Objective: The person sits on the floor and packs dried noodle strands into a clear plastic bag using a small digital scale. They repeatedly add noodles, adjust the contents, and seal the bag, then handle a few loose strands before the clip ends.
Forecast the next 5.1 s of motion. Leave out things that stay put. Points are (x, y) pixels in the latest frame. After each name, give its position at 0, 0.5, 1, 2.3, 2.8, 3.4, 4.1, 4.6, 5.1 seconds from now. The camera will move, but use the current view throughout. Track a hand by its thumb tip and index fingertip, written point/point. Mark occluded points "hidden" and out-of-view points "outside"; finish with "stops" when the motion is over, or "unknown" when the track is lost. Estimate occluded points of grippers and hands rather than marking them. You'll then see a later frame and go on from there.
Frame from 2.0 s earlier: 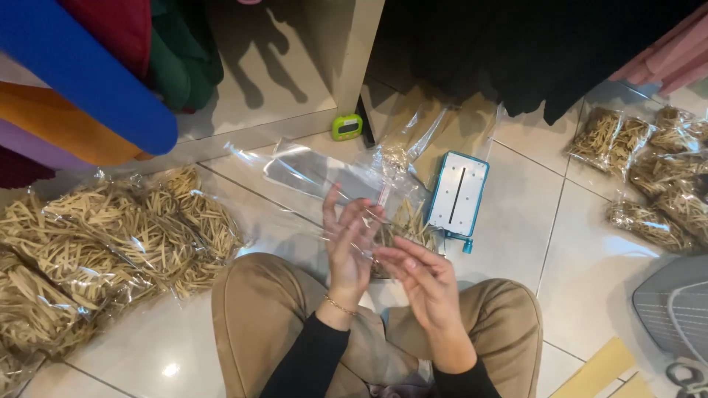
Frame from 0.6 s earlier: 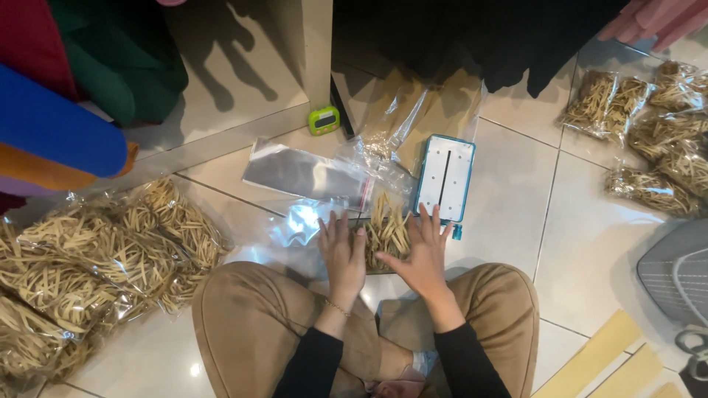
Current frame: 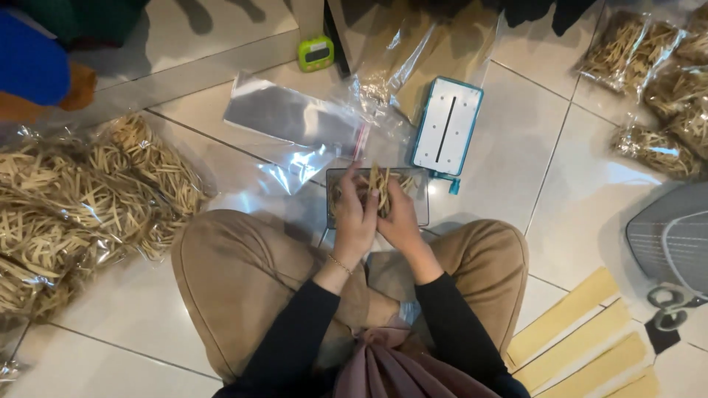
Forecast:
bunch of tan noodle strands: (378, 190) (384, 194) (385, 201) (391, 197) (388, 188) (390, 197) (383, 191) stops
left hand: (373, 190)/(357, 162) (398, 212)/(404, 189) (367, 199)/(369, 185) (372, 196)/(374, 180) (378, 182)/(390, 158) (357, 186)/(359, 175) (364, 183)/(377, 170) (379, 190)/(385, 170) (352, 173)/(378, 154)
right hand: (360, 204)/(371, 176) (377, 206)/(372, 195) (385, 227)/(388, 178) (385, 216)/(387, 168) (376, 197)/(393, 167) (383, 222)/(395, 184) (366, 221)/(391, 165) (368, 210)/(385, 168) (361, 217)/(379, 165)

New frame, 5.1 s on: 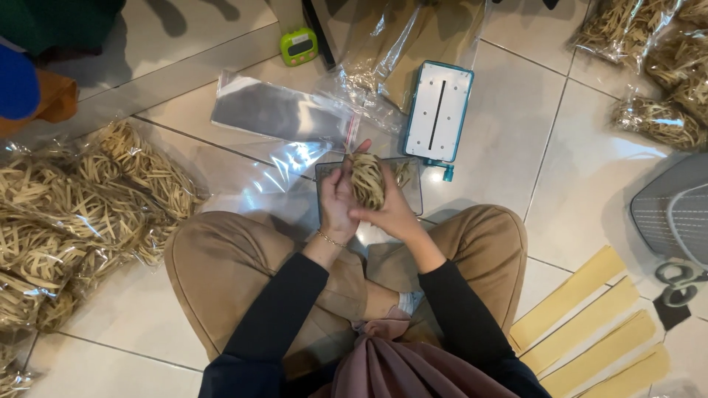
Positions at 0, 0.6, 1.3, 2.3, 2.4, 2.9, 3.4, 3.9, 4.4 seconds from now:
clear plastic bag: (268, 169) (268, 169) (268, 169) (268, 169) (268, 169) (250, 174) (260, 184) (262, 196) (287, 194)
bunch of tan noodle strands: (366, 180) (379, 194) (368, 181) (390, 183) (393, 180) (389, 183) (387, 185) (381, 192) (389, 197)
left hand: (338, 165)/(365, 144) (373, 211)/(393, 160) (344, 185)/(359, 156) (380, 203)/(372, 171) (388, 212)/(371, 174) (297, 152)/(292, 146) (303, 164)/(292, 153) (318, 160)/(315, 150) (342, 168)/(347, 164)
right hand: (350, 209)/(366, 155) (365, 195)/(377, 168) (356, 210)/(370, 162) (362, 192)/(388, 155) (369, 181)/(393, 155) (379, 177)/(394, 155) (377, 181)/(391, 159) (373, 187)/(382, 165) (385, 193)/(391, 172)

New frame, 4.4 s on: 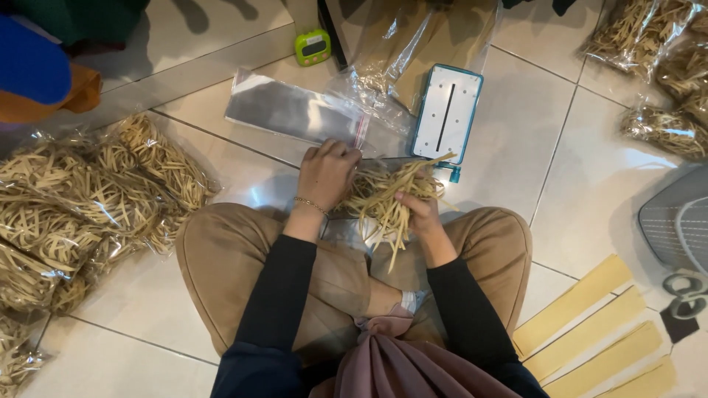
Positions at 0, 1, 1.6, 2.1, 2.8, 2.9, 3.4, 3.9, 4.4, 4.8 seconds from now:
clear plastic bag: (297, 188) (314, 173) (313, 125) (307, 127) (313, 124) (313, 125) (316, 122) (326, 120) (359, 132) (356, 171)
bunch of tan noodle strands: (396, 196) (387, 192) (387, 187) (375, 197) (381, 193) (380, 193) (379, 196) (382, 197) (380, 200) (386, 198)
left hand: (351, 164)/(356, 162) (360, 173)/(362, 165) (390, 188)/(374, 178) (361, 179)/(363, 171) (372, 181)/(368, 175) (368, 178)/(365, 171) (372, 180)/(370, 174) (378, 174)/(375, 170) (356, 163)/(316, 152) (384, 175)/(346, 152)
right hand: (392, 191)/(399, 172) (371, 188)/(382, 156) (378, 188)/(374, 184) (369, 191)/(369, 169) (370, 190)/(373, 167) (369, 195)/(374, 165) (380, 178)/(379, 168) (380, 179)/(385, 159) (386, 179)/(392, 166) (385, 175)/(411, 166)

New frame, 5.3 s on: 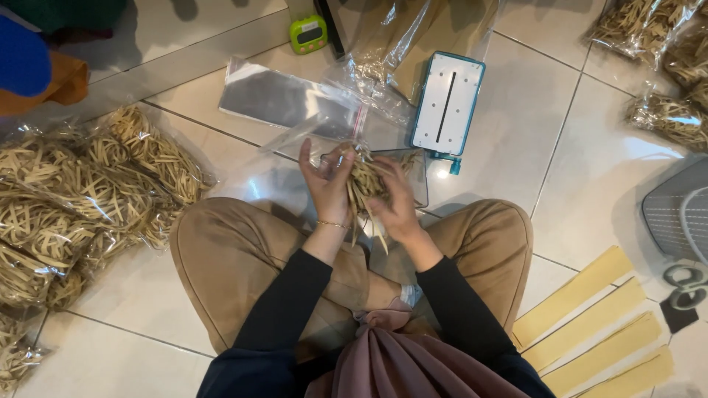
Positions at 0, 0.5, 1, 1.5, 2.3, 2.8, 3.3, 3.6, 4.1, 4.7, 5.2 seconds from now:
clear plastic bag: (315, 144) (322, 139) (327, 146) (328, 137) (337, 140) (302, 141) (311, 136) (297, 148) (311, 130) (319, 154) (314, 151)
bunch of tan noodle strands: (366, 182) (375, 180) (383, 176) (364, 173) (378, 167) (376, 190) (380, 179) (375, 172) (371, 160) (371, 155) (349, 145)
left hand: (355, 153)/(306, 141) (367, 156)/(323, 138) (386, 168)/(347, 142) (361, 155)/(341, 140) (393, 169)/(379, 150) (255, 128)/(233, 99) (313, 146)/(313, 137) (356, 148)/(327, 124) (387, 166)/(346, 123) (386, 163)/(360, 135) (363, 148)/(343, 134)
right hand: (366, 195)/(365, 165) (378, 182)/(384, 169) (386, 178)/(395, 168) (373, 180)/(372, 183) (368, 186)/(376, 165) (401, 184)/(393, 177) (384, 185)/(388, 174) (385, 175)/(414, 170) (383, 176)/(388, 176) (393, 173)/(408, 173) (401, 167)/(402, 167)

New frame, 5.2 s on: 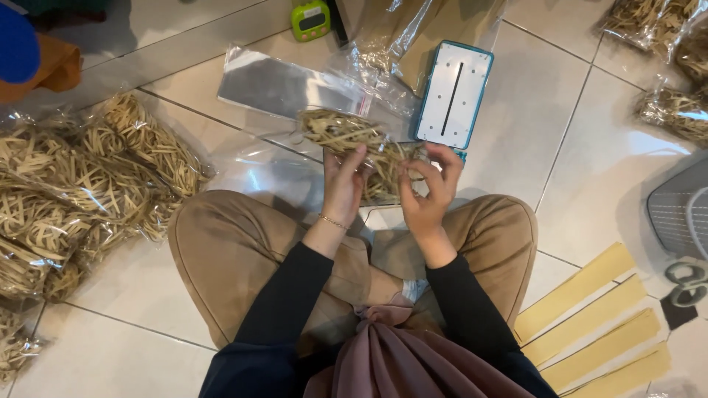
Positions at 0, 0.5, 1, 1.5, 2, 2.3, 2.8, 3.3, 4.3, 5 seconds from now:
clear plastic bag: (315, 144) (324, 131) (319, 140) (324, 134) (323, 134) (323, 133) (325, 131) (323, 132) (327, 130) (334, 149)
bunch of tan noodle strands: (352, 138) (354, 137) (354, 143) (359, 143) (358, 145) (354, 143) (356, 143) (353, 143) (358, 149) (374, 168)
left hand: (367, 142)/(345, 126) (374, 150)/(357, 131) (372, 144)/(351, 129) (381, 161)/(351, 128) (370, 153)/(356, 132) (367, 152)/(350, 133) (367, 150)/(351, 132) (356, 140)/(350, 127) (382, 158)/(357, 119) (270, 109)/(265, 90)
right hand: (405, 161)/(407, 162) (383, 176)/(377, 169) (381, 179)/(391, 171) (409, 164)/(397, 152) (408, 166)/(406, 164) (408, 172)/(396, 162) (387, 192)/(387, 179) (387, 184)/(382, 177) (389, 175)/(388, 171) (404, 171)/(406, 164)

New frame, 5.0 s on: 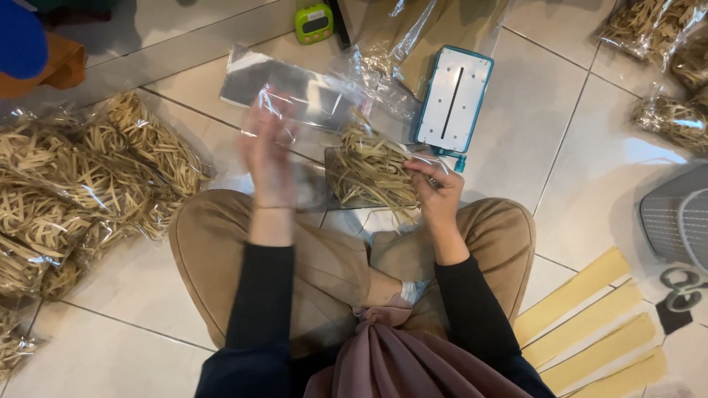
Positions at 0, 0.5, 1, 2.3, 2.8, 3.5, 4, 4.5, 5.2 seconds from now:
clear plastic bag: (337, 149) (330, 150) (323, 136) (300, 121) (298, 119) (303, 123) (322, 129) (334, 129) (327, 131)
bunch of tan noodle strands: (376, 169) (367, 169) (363, 160) (332, 139) (328, 138) (330, 139) (344, 142) (357, 144) (340, 142)
left hand: (276, 108)/(271, 90) (264, 110)/(250, 97) (394, 163)/(353, 139) (358, 136)/(314, 125) (352, 134)/(304, 122) (354, 135)/(302, 124) (362, 130)/(321, 126) (372, 143)/(344, 131) (370, 147)/(331, 131)
right hand: (406, 173)/(408, 166) (396, 170)/(397, 170) (393, 167)/(393, 161) (411, 213)/(400, 207) (389, 170)/(388, 161) (376, 187)/(383, 179) (387, 168)/(391, 157) (393, 170)/(410, 168) (405, 178)/(413, 146)

